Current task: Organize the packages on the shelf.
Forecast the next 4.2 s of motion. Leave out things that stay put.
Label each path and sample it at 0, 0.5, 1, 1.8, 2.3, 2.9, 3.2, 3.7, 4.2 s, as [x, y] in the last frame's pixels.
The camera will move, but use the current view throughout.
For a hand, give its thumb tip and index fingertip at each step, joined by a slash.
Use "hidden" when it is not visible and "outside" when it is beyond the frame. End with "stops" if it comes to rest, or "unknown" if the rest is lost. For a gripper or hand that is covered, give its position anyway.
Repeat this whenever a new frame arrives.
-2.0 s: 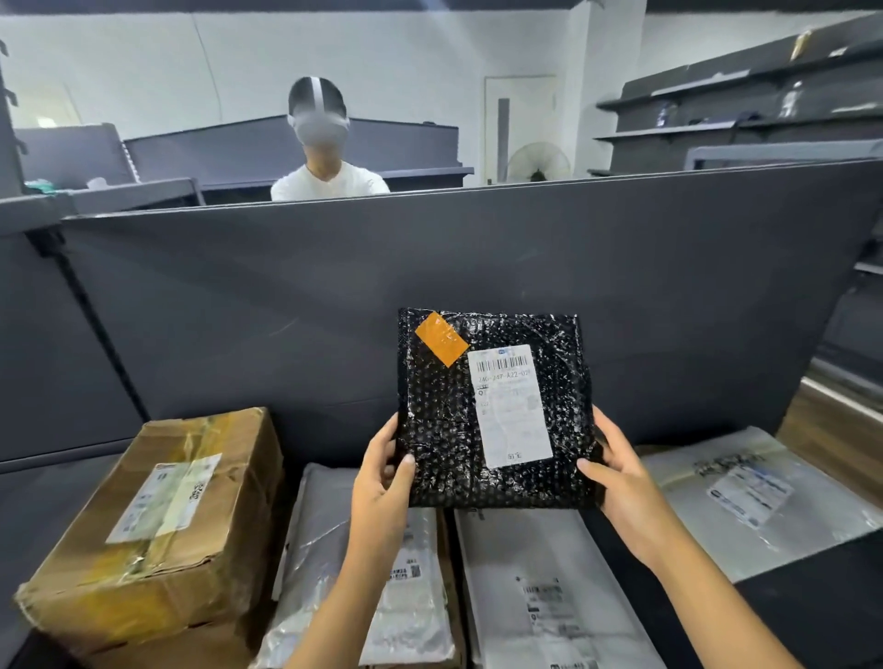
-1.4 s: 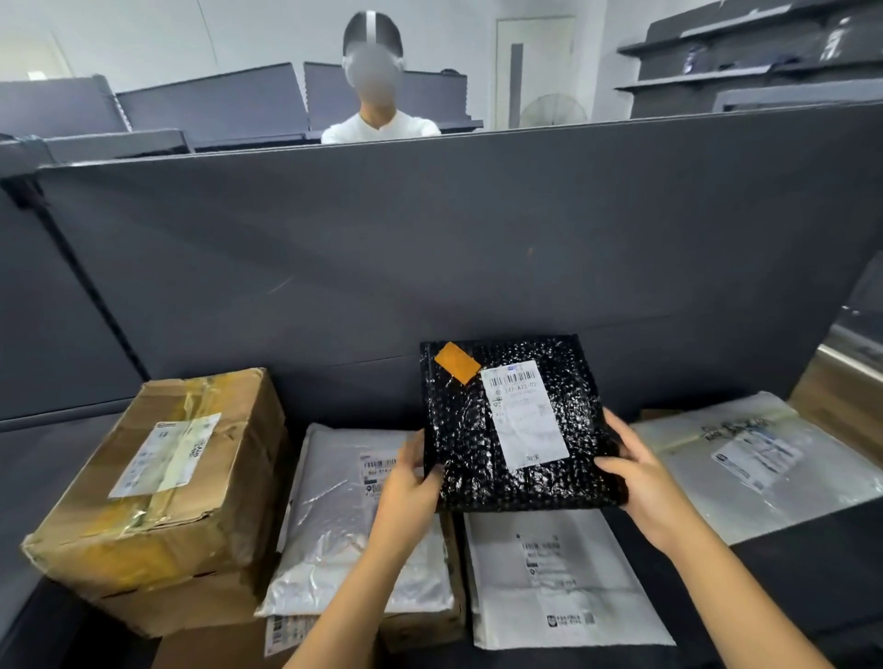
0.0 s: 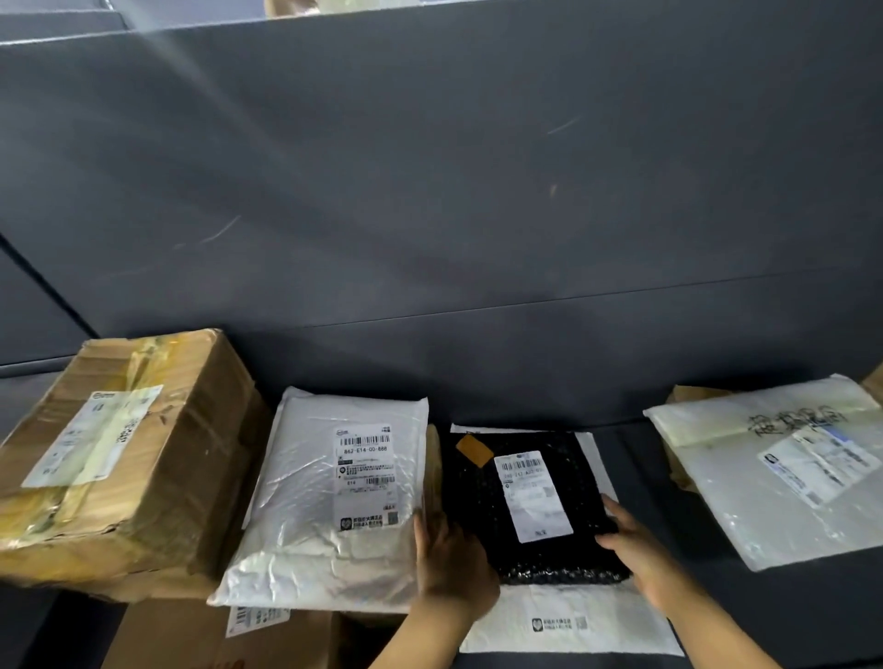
black bubble mailer with orange sticker: [531, 505] [530, 507] [532, 534] stops
white padded mailer with handwriting: [786, 466] [786, 466] [786, 466] [780, 466] [637, 478] [536, 472] [478, 449] [337, 459] [239, 437]
left hand: [484, 555]/[468, 513] [480, 569]/[458, 517] [552, 536]/[529, 495] [624, 529]/[614, 526] [577, 516]/[583, 494] [388, 437]/[418, 440] [288, 417]/[308, 399] [47, 474]/[89, 434] outside
right hand: [600, 546]/[589, 498] [594, 539]/[588, 510] [725, 535]/[717, 539] [726, 535]/[744, 530] [718, 591]/[689, 568] [710, 500]/[695, 456] [662, 455]/[643, 423] [523, 425]/[545, 384] [450, 368]/[415, 369]

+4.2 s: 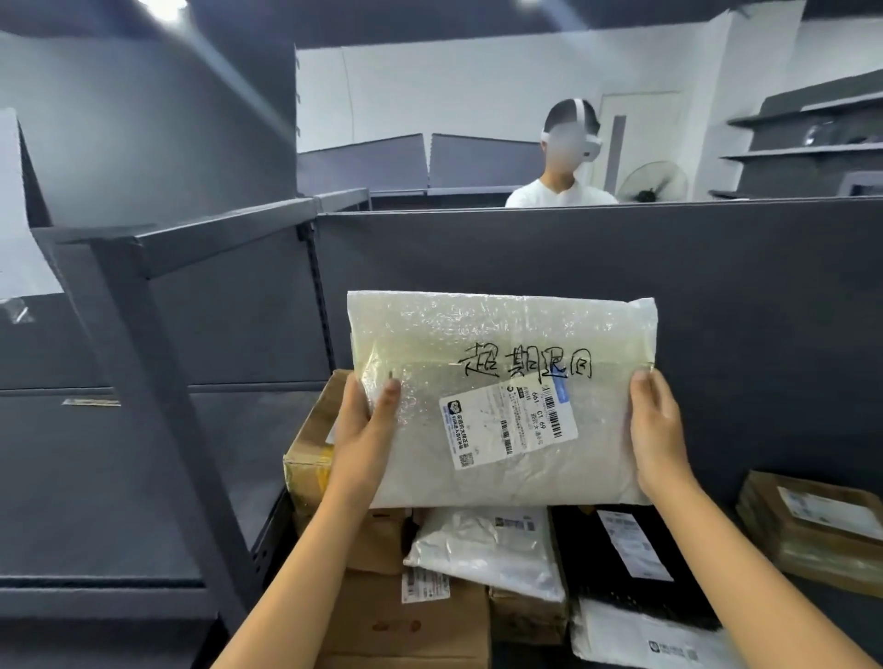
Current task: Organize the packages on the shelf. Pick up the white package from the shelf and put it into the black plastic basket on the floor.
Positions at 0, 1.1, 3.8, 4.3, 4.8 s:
white padded mailer with handwriting: [502, 403] [658, 488] outside outside outside
left hand: [399, 371]/[397, 362] [553, 428]/[546, 428] unknown
right hand: [641, 362]/[616, 366] [839, 472]/[804, 480] outside outside outside

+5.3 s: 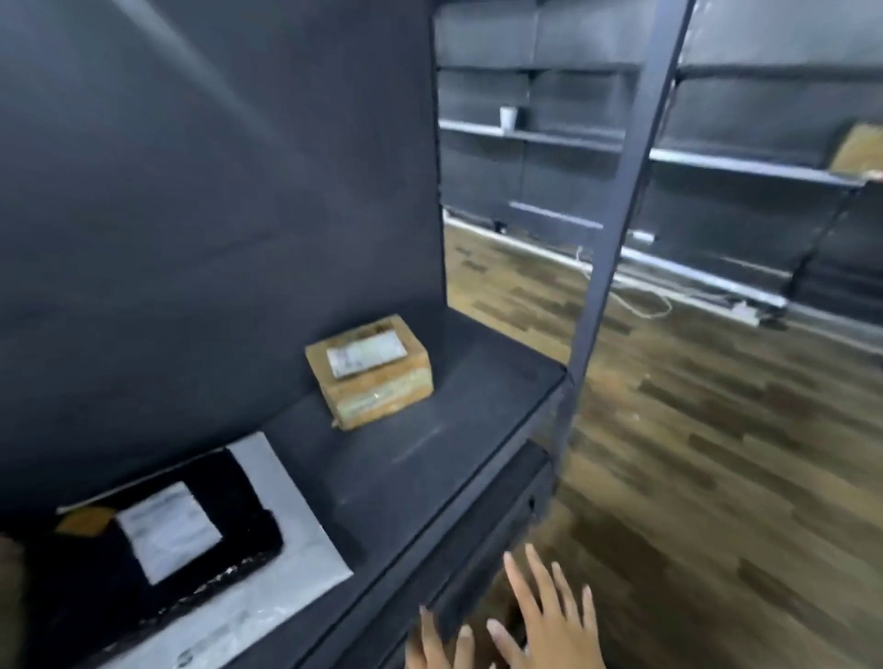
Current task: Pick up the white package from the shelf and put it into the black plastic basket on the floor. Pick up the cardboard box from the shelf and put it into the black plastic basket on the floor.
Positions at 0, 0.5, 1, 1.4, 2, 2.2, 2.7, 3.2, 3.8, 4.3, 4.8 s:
small cardboard box with handwriting: [368, 370] [368, 370] [368, 370] [367, 360] [371, 373] [355, 360] [111, 434] hidden hidden hidden hidden
left hand: [452, 607]/[436, 580] [303, 534]/[276, 528] [310, 403]/[283, 403] [334, 374]/[325, 375] [310, 386]/[304, 380] [270, 396]/[262, 396] outside unknown
right hand: [489, 597]/[509, 535] [479, 528]/[495, 443] [409, 380]/[444, 359] [392, 332]/[425, 331] [403, 396]/[418, 374] [393, 395]/[419, 373] [75, 662]/[240, 401] unknown

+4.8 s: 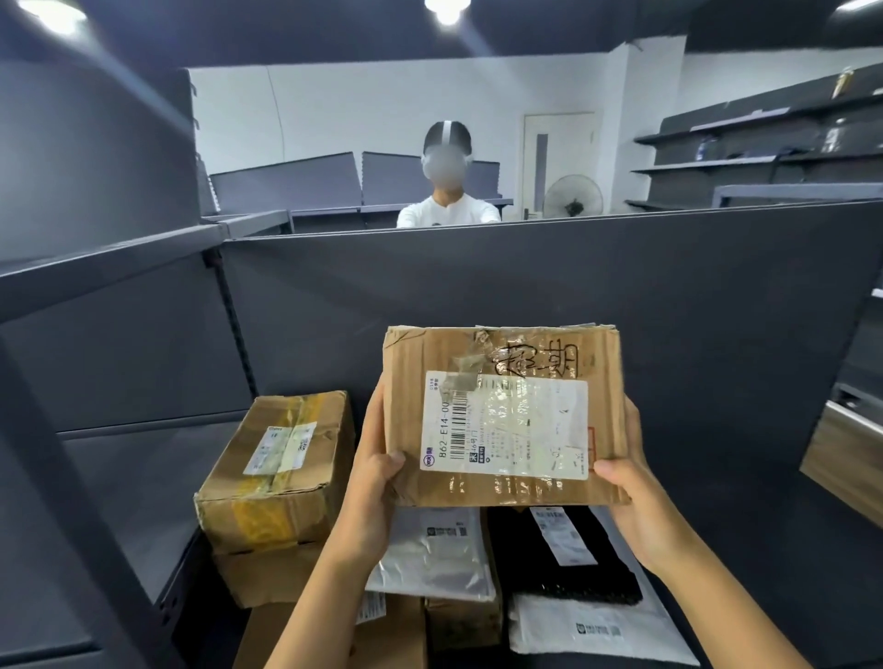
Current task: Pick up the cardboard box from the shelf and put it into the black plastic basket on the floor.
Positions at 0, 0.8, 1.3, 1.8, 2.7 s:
small cardboard box with handwriting: [504, 415] outside outside outside outside
left hand: [410, 452]/[414, 375] outside/[751, 639] outside outside outside
right hand: [587, 469]/[583, 391] outside outside outside outside

